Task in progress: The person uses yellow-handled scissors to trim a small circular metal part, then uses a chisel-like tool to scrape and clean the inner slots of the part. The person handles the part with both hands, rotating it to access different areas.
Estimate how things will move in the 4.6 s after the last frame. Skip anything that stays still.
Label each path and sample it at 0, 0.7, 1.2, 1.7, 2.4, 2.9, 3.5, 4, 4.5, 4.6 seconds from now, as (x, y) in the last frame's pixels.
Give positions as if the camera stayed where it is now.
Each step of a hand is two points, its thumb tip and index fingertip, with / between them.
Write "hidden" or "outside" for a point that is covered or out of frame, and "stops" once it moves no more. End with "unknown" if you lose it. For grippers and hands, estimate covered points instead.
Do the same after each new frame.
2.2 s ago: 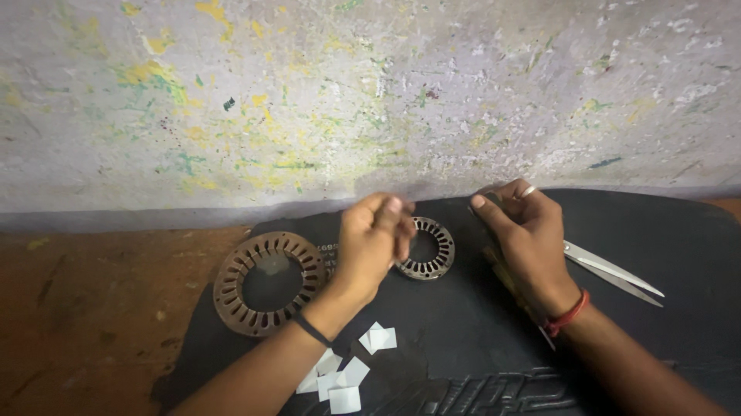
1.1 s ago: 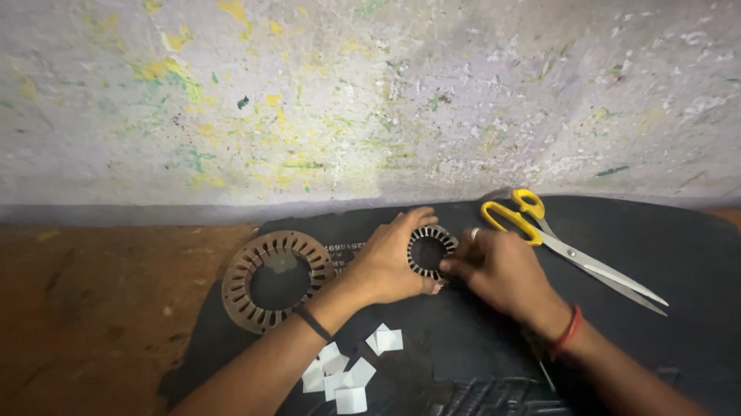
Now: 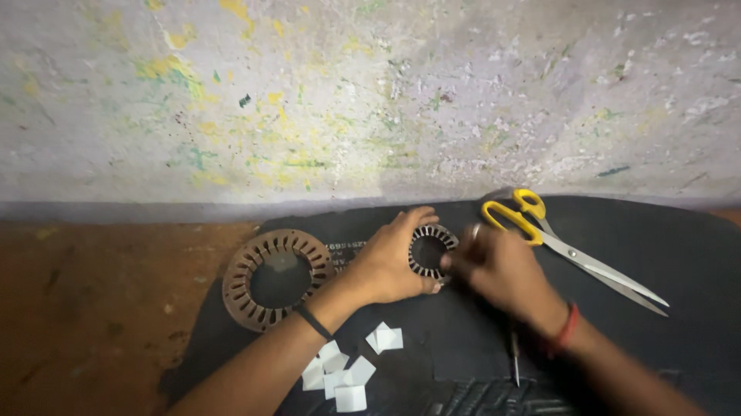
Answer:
small dark piece of sandpaper: hidden (457, 241) (460, 243) (463, 245) hidden hidden hidden (453, 268) (466, 251) (469, 247)
left hand: (436, 288)/(429, 207) (442, 283)/(423, 204) (434, 275)/(422, 184) (443, 287)/(428, 201) (440, 293)/(432, 209) (438, 289)/(428, 207) (439, 290)/(425, 203) (439, 291)/(427, 203) (441, 286)/(435, 193) (440, 287)/(426, 198)
right hand: (446, 252)/(463, 251) (449, 247)/(468, 246) (455, 256)/(470, 255) (465, 244)/(479, 246) (447, 249)/(461, 247) (448, 262)/(465, 261) (450, 270)/(461, 267) (444, 271)/(460, 271) (452, 271)/(463, 270) (466, 247)/(477, 248)

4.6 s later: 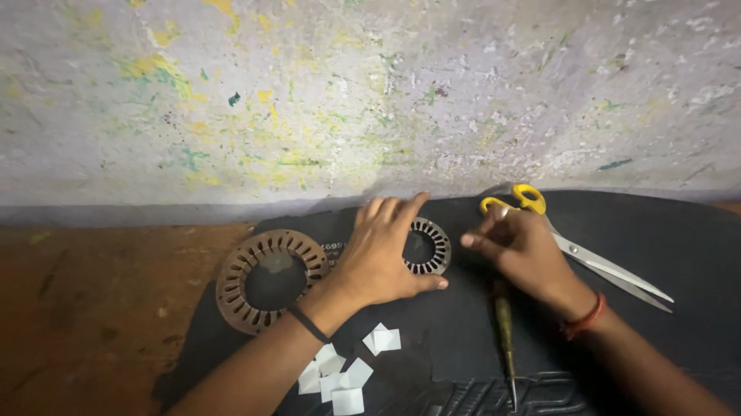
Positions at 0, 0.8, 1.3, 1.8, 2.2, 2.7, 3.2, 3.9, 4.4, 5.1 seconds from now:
small dark piece of sandpaper: (465, 244) (444, 244) (445, 242) (447, 241) (448, 239) (459, 237) (438, 265) hidden hidden hidden
left hand: (437, 285)/(421, 196) (436, 284)/(423, 206) (437, 280)/(420, 206) (436, 279)/(419, 205) (438, 281)/(419, 211) (438, 283)/(408, 206) (431, 288)/(424, 205) (432, 286)/(419, 208) stops
right hand: (462, 244)/(474, 245) (440, 246)/(462, 245) (442, 247)/(461, 250) (445, 250)/(463, 253) (445, 246)/(465, 248) (459, 226)/(472, 227) (434, 263)/(454, 262) (434, 252)/(459, 254) (439, 253)/(467, 254) (439, 251)/(461, 251)

